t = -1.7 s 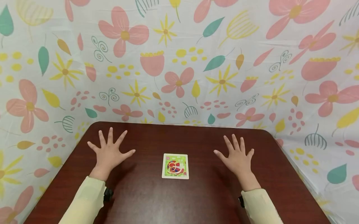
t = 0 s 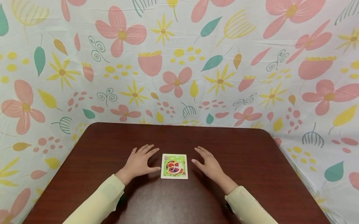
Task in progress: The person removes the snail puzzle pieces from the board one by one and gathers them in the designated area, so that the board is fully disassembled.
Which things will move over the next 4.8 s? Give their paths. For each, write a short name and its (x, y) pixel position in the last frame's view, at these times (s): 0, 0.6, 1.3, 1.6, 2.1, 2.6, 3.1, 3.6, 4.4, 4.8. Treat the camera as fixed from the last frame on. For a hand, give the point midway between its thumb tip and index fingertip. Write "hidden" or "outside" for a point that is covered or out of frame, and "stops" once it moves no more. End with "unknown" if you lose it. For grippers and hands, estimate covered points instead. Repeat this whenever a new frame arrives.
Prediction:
left hand: (165, 159) (171, 165) stops
right hand: (200, 154) (193, 158) (189, 160) stops

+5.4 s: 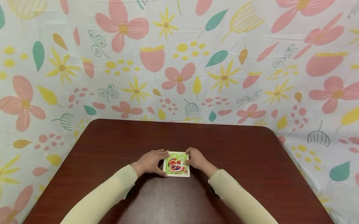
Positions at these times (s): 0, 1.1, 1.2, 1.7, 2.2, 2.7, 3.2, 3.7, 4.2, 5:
right hand: (190, 159) (190, 159) (190, 159) (190, 159) (190, 159) (190, 158) (191, 157) (190, 155) (191, 155) (194, 151)

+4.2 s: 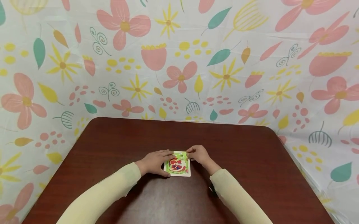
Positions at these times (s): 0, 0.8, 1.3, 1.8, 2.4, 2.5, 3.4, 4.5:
green corner puzzle piece: (185, 155) (186, 151) (192, 153) (205, 155) (216, 157) (217, 157) (220, 158) (223, 156)
right hand: (192, 154) (194, 150) (201, 150) (213, 153) (224, 155) (224, 155) (229, 156) (231, 153)

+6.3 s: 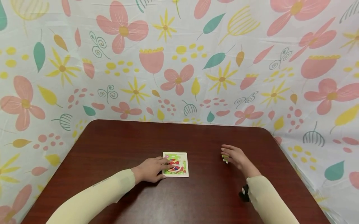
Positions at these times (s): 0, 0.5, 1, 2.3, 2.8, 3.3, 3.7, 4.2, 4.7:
right hand: (228, 148) (199, 152) (189, 153) (183, 154) stops

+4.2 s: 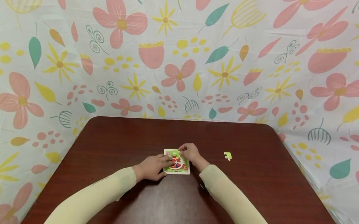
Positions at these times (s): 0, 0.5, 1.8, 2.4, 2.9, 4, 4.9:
green edge puzzle piece with red tip: (176, 153) (177, 152) (181, 153) (200, 154) (210, 151) (213, 154) (214, 155)
right hand: (185, 152) (185, 151) (190, 151) (209, 152) (219, 150) (222, 153) (223, 151)

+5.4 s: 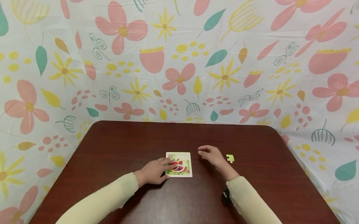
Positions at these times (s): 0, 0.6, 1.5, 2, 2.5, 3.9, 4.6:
right hand: (204, 151) (184, 153) (181, 153) stops

